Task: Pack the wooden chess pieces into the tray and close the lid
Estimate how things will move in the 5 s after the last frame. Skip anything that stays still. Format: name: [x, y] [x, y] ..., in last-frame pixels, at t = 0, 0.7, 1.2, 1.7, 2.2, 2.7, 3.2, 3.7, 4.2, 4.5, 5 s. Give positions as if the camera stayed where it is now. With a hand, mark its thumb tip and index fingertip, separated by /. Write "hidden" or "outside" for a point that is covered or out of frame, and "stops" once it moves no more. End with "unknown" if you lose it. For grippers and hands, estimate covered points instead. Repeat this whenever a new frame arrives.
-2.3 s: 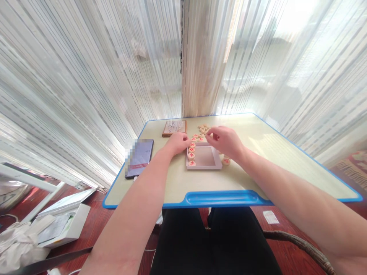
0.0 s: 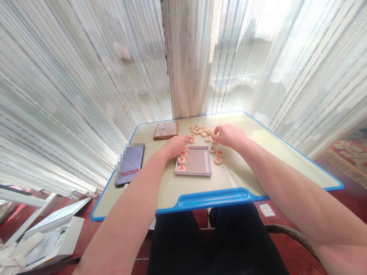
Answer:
left hand: [190, 137]/[192, 139] [186, 134]/[189, 141] [184, 134]/[188, 139] [185, 133]/[189, 139] [183, 132]/[187, 141] [183, 132]/[187, 141] [184, 133]/[188, 141] [185, 133]/[189, 140] [185, 133]/[189, 141] [185, 131]/[189, 137] [187, 137]/[189, 143]
right hand: [214, 137]/[215, 137] [215, 141]/[214, 141] [214, 141]/[214, 141] [215, 142]/[216, 141] [209, 138]/[208, 135] [205, 142]/[201, 138] [206, 142]/[203, 142] [209, 141]/[204, 143] [201, 148]/[196, 147] [204, 148]/[197, 147] [222, 128]/[214, 126]

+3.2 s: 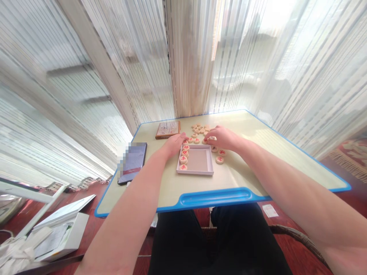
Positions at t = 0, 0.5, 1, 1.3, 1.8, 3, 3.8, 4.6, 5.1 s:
right hand: [208, 141]/[205, 141] [211, 140]/[206, 142] [202, 147]/[198, 146] [206, 147]/[198, 146] [224, 128]/[216, 125] [210, 138]/[202, 138] [211, 133]/[210, 136] [211, 137]/[204, 137] [217, 132]/[214, 134]

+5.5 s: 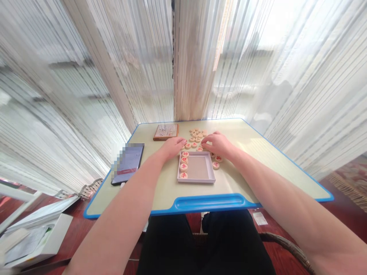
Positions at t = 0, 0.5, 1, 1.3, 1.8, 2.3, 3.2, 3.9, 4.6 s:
round wooden piece, red character: hidden hidden hidden hidden hidden [195, 163] [192, 171] [193, 170] [183, 173]
right hand: [204, 143]/[202, 144] [209, 137]/[209, 142] unknown

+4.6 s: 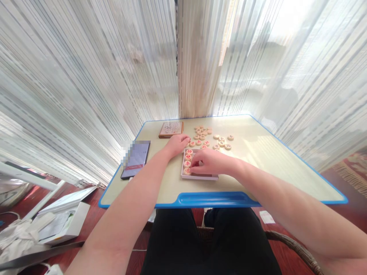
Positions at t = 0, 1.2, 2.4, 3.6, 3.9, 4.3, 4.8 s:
round wooden piece, red character: hidden hidden hidden [200, 150] [198, 160] [198, 159] [196, 157]
left hand: [189, 139]/[190, 141] [186, 142]/[193, 143] [184, 144]/[193, 143] [184, 145]/[193, 144] [183, 144]/[192, 144] [191, 147]/[193, 144] [189, 148]/[194, 144]
right hand: [191, 169]/[194, 172] [199, 147]/[194, 149] [194, 151]/[192, 150] [200, 150]/[198, 149] [200, 155]/[196, 156] stops

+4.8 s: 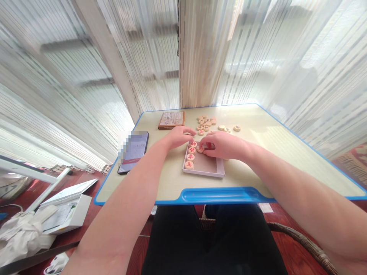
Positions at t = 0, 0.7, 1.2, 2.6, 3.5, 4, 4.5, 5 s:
round wooden piece, red character: hidden hidden hidden [208, 138] [201, 145] stops
left hand: [192, 140]/[197, 136] [193, 140]/[197, 136] [192, 141]/[197, 136] [195, 136]/[197, 134] [186, 132]/[192, 133] [186, 132]/[192, 134] [187, 134]/[192, 134] [192, 135]/[194, 135]
right hand: [205, 150]/[201, 149] [205, 150]/[205, 149] [199, 149]/[206, 148] [214, 132]/[213, 133] [202, 145]/[202, 145] [203, 147]/[199, 147] stops

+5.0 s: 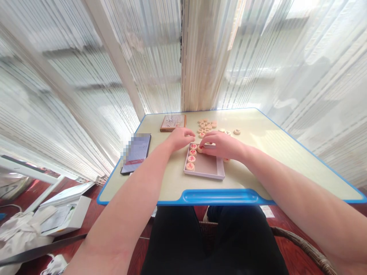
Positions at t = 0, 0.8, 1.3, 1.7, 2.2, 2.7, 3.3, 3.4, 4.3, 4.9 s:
left hand: [193, 138]/[195, 138] [193, 138]/[196, 139] [191, 140]/[193, 145] [189, 141]/[190, 146] [183, 139]/[194, 132] [186, 139]/[194, 138] [186, 137]/[193, 133] [188, 137]/[192, 133] [186, 138]/[195, 135] [185, 140]/[196, 136]
right hand: [202, 149]/[200, 149] [221, 136]/[218, 137] [231, 151]/[236, 150] [233, 149]/[235, 150] [222, 148]/[235, 151] [227, 151]/[231, 152] [221, 146]/[231, 151] [221, 146]/[229, 150] [219, 134]/[216, 134] [220, 131]/[219, 133]

